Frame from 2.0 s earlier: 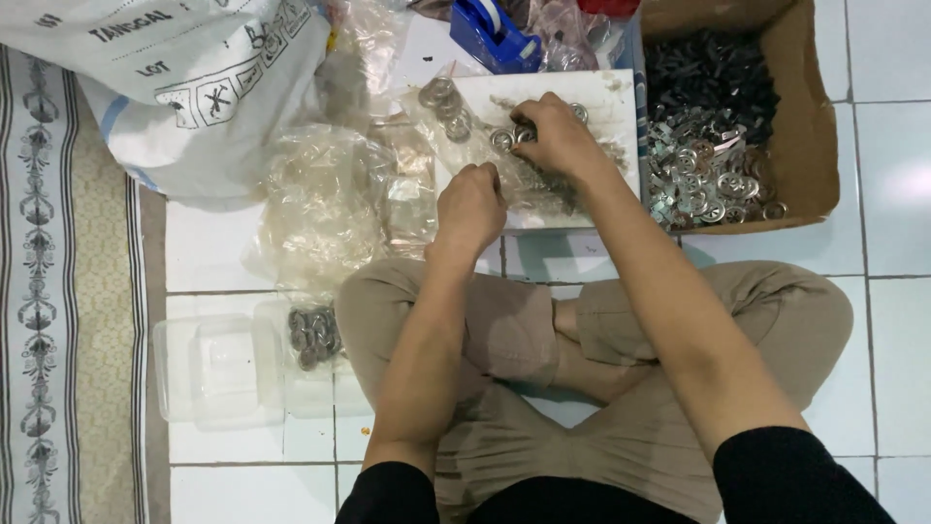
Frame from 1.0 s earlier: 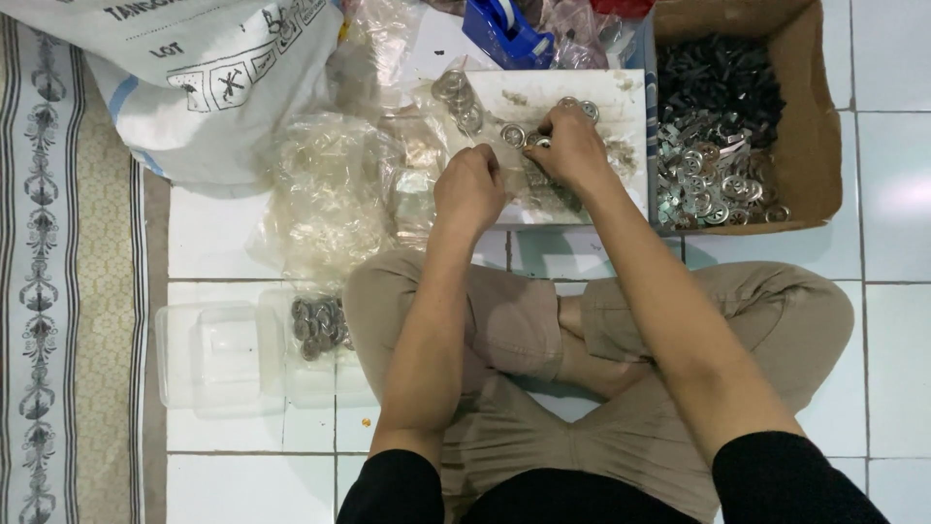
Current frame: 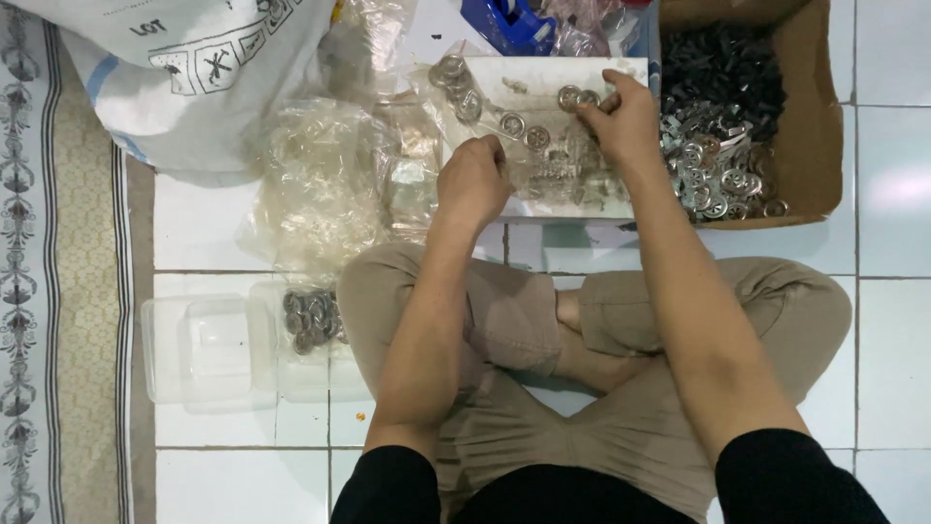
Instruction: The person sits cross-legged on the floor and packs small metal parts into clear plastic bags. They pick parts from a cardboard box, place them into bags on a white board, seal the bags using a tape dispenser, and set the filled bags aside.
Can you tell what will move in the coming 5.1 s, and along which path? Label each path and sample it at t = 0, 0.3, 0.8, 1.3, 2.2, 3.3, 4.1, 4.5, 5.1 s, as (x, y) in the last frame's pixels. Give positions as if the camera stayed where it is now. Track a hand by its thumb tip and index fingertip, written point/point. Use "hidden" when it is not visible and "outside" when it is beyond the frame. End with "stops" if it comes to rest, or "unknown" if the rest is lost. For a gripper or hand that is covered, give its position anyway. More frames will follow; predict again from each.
round metal ring: (588, 100) (589, 109) (544, 141) (522, 136) hidden hidden hidden hidden hidden
round metal ring: (569, 98) (569, 98) (569, 98) (569, 98) (569, 96) hidden (516, 123) (556, 126) hidden
round metal ring: (537, 138) (537, 138) (537, 138) (537, 138) (537, 138) hidden (512, 131) (536, 128) hidden
round metal ring: (512, 125) (512, 125) (512, 125) (512, 125) (512, 125) (512, 125) (509, 132) (532, 135) hidden
left hand: (492, 172)/(501, 173) (495, 159)/(507, 164) (523, 154)/(530, 145) (506, 143)/(507, 132) (481, 208)/(496, 201) (487, 210)/(494, 198) (487, 205)/(498, 196) (493, 179)/(497, 179) (517, 164)/(522, 161)
right hand: (581, 107)/(604, 70) (581, 118)/(593, 115) (538, 147)/(538, 149) (526, 150)/(518, 139) (534, 147)/(564, 84) (557, 115)/(543, 84) (512, 149)/(511, 117) (530, 132)/(542, 118) (522, 149)/(522, 138)

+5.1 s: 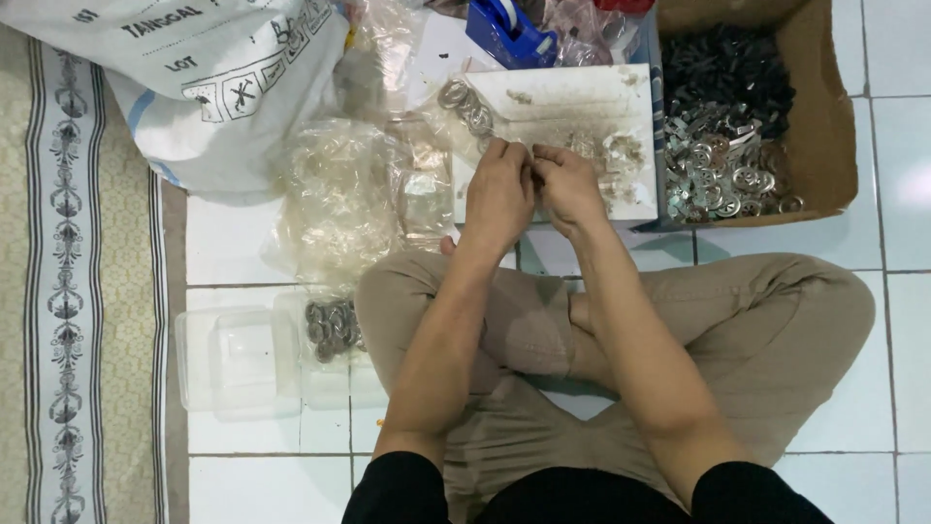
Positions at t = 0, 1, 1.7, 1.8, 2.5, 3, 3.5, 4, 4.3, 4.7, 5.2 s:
clear plastic bag of metal rings: (473, 115) (554, 130) (543, 124) (539, 118) (539, 127) (542, 140) (542, 137) (543, 130) (542, 127) (538, 121) (534, 122)
left hand: (522, 171)/(527, 168) (533, 100)/(485, 70) (538, 211)/(552, 164) (534, 200)/(547, 148) (535, 222)/(543, 203) (544, 203)/(543, 201) (539, 213)/(546, 202) (550, 182)/(541, 173) (527, 163)/(524, 169) (554, 168)/(559, 155) (585, 194)/(563, 153)
right hand: (528, 157)/(529, 146) (607, 152)/(595, 121) (581, 200)/(569, 175) (577, 203)/(568, 177) (578, 233)/(568, 203) (576, 188)/(572, 182) (577, 192)/(581, 188) (575, 161)/(568, 160) (569, 153)/(568, 150) (565, 152)/(569, 148) (574, 62)/(572, 61)

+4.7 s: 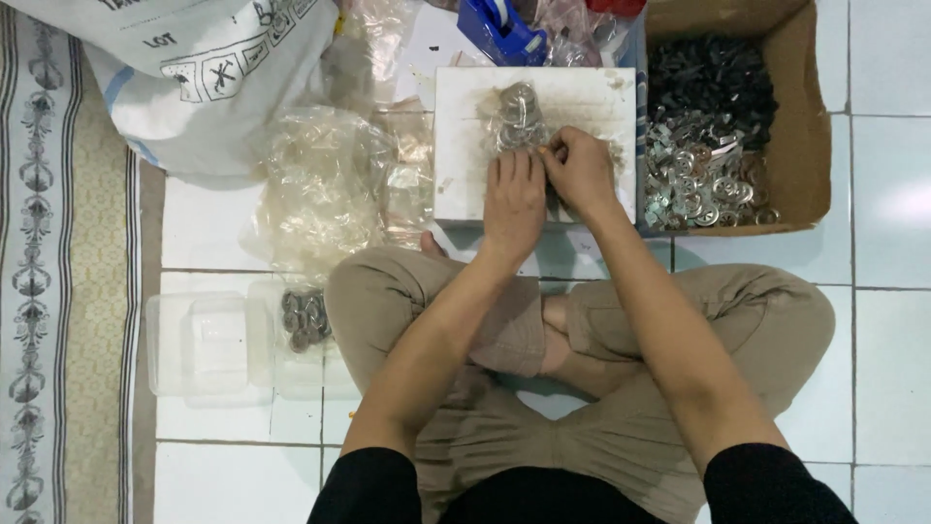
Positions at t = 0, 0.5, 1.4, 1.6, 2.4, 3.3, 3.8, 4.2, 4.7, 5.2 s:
clear plastic bag of metal rings: (518, 122) (514, 123) (513, 122) (513, 122) (515, 122) (511, 124) (507, 126) (509, 126) (512, 125) (535, 139)
strip of clear tape: hidden hidden (521, 23) (522, 25) (537, 40) (540, 88) (517, 147) (515, 144) hidden hidden
left hand: (531, 170)/(537, 157) (562, 198)/(542, 155) (552, 198)/(539, 154) (553, 197)/(539, 153) (549, 198)/(540, 156) (561, 211)/(534, 161) (557, 211)/(529, 176) (548, 206)/(528, 173) (525, 174)/(517, 157) (514, 144)/(525, 147)
right hand: (545, 155)/(549, 150) (557, 65)/(556, 64) (523, 19)/(531, 30) (524, 26)/(530, 34) (541, 44)/(543, 26) (542, 99)/(540, 89) (520, 146)/(525, 130) (518, 145)/(541, 129) (576, 129)/(579, 126) (551, 153)/(540, 133)

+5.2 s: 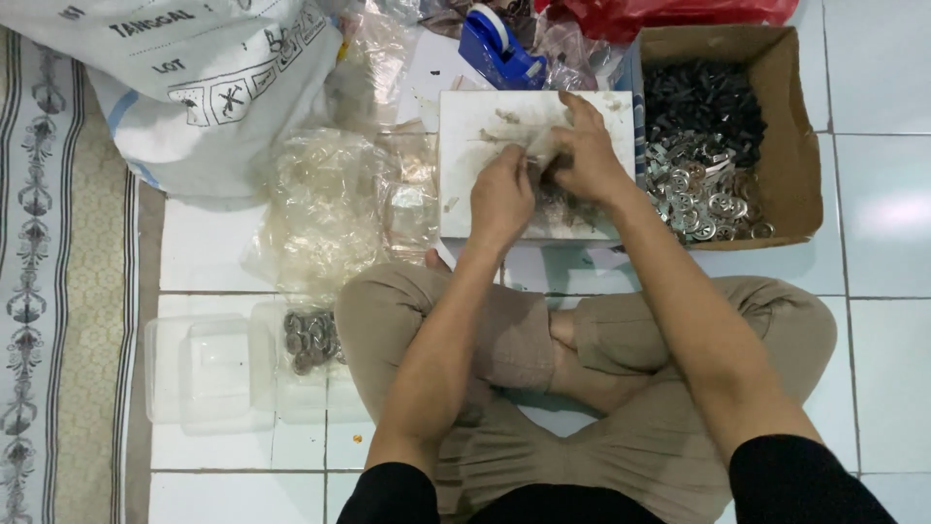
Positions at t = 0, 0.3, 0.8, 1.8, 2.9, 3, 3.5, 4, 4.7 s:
clear plastic bag of metal rings: (540, 157) (535, 153) (546, 169) (549, 168) (286, 326) (281, 334) (294, 327) (305, 332) (305, 332)
left hand: (521, 162)/(531, 165) (492, 149)/(497, 148) (515, 177)/(495, 140) (519, 162)/(486, 136) (240, 383)/(206, 369) (241, 397)/(214, 382) (329, 360)/(299, 340) (394, 275)/(378, 256) (674, 184)/(688, 178)
right hand: (555, 170)/(544, 151) (568, 144)/(572, 135) (578, 150)/(586, 124) (587, 161)/(600, 137) (274, 289)/(274, 292) (273, 305)/(267, 308) (263, 312)/(262, 308) (414, 264)/(420, 248) (731, 199)/(736, 175)

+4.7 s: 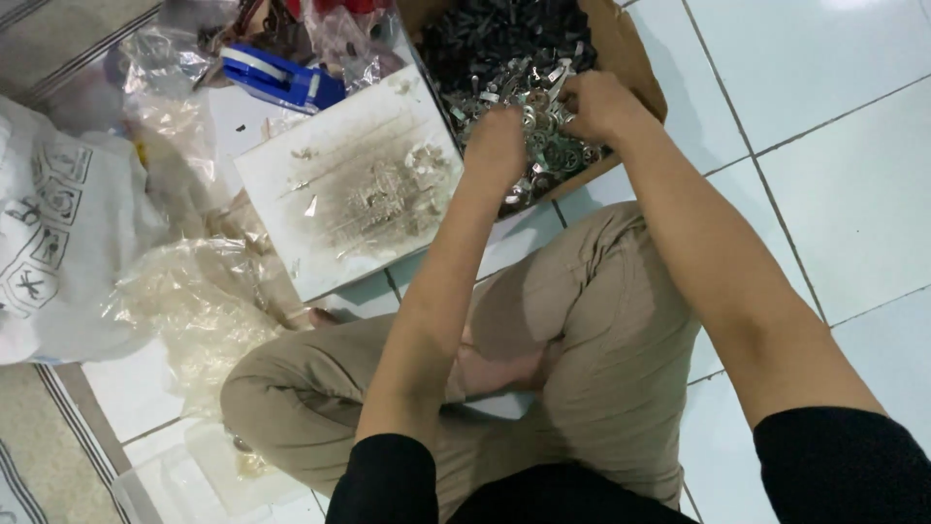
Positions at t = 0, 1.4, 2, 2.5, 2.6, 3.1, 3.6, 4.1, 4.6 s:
small stack of spoked metal discs: hidden (535, 108) (358, 186) (352, 197) stops
pair of spoked metal discs: hidden (559, 81) (373, 167) stops
left hand: (501, 143)/(514, 130) (553, 105)/(548, 92) (355, 191)/(354, 173) (345, 186)/(335, 169) (405, 174)/(401, 150) (534, 149)/(545, 142) (551, 162)/(562, 137) (546, 113)/(558, 94) (504, 102)/(522, 101)
right hand: (566, 131)/(563, 101) (561, 82)/(571, 93) (360, 170)/(377, 175) (453, 120)/(453, 102) (530, 101)/(534, 79) (585, 154)/(580, 143) (583, 149)/(580, 144) (574, 100)/(575, 92) (579, 149)/(575, 138)

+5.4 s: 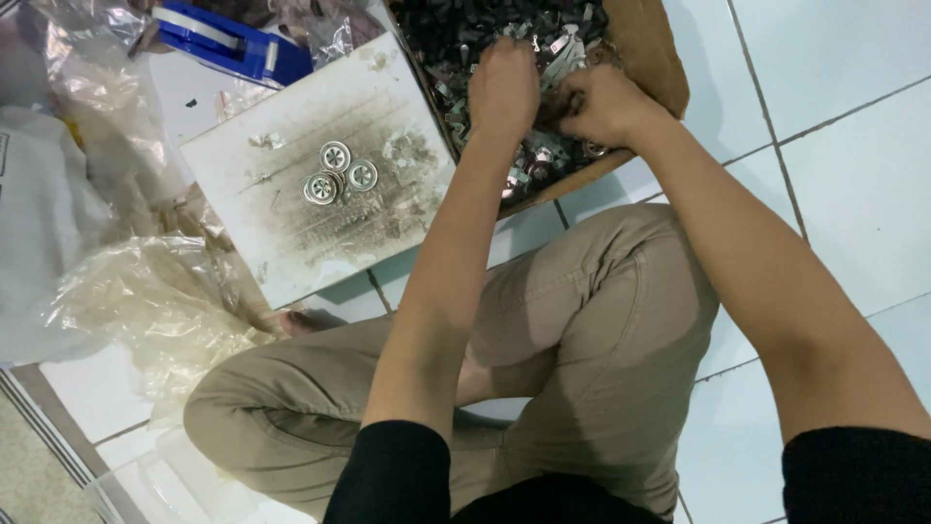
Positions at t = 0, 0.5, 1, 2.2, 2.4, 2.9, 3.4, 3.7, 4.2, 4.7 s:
bunch of round metal discs: hidden hidden hidden (339, 201) (325, 208) (326, 213) stops
round metal disc: hidden hidden hidden hidden hidden hidden hidden hidden (583, 78) (595, 95)
left hand: (520, 66)/(524, 64) (520, 81)/(519, 91) (513, 116)/(532, 104) (342, 223)/(318, 191) (312, 230)/(291, 190) (339, 206)/(273, 178) (515, 155)/(540, 152) (528, 155)/(538, 160) (536, 118)/(542, 117) (552, 111)/(565, 108)
right hand: (564, 128)/(558, 112) (561, 109)/(553, 93) (568, 114)/(557, 100) (346, 207)/(345, 183) (354, 189)/(344, 167) (429, 121)/(431, 104) (591, 129)/(580, 124) (562, 131)/(553, 105) (593, 84)/(588, 74) (605, 121)/(616, 106)

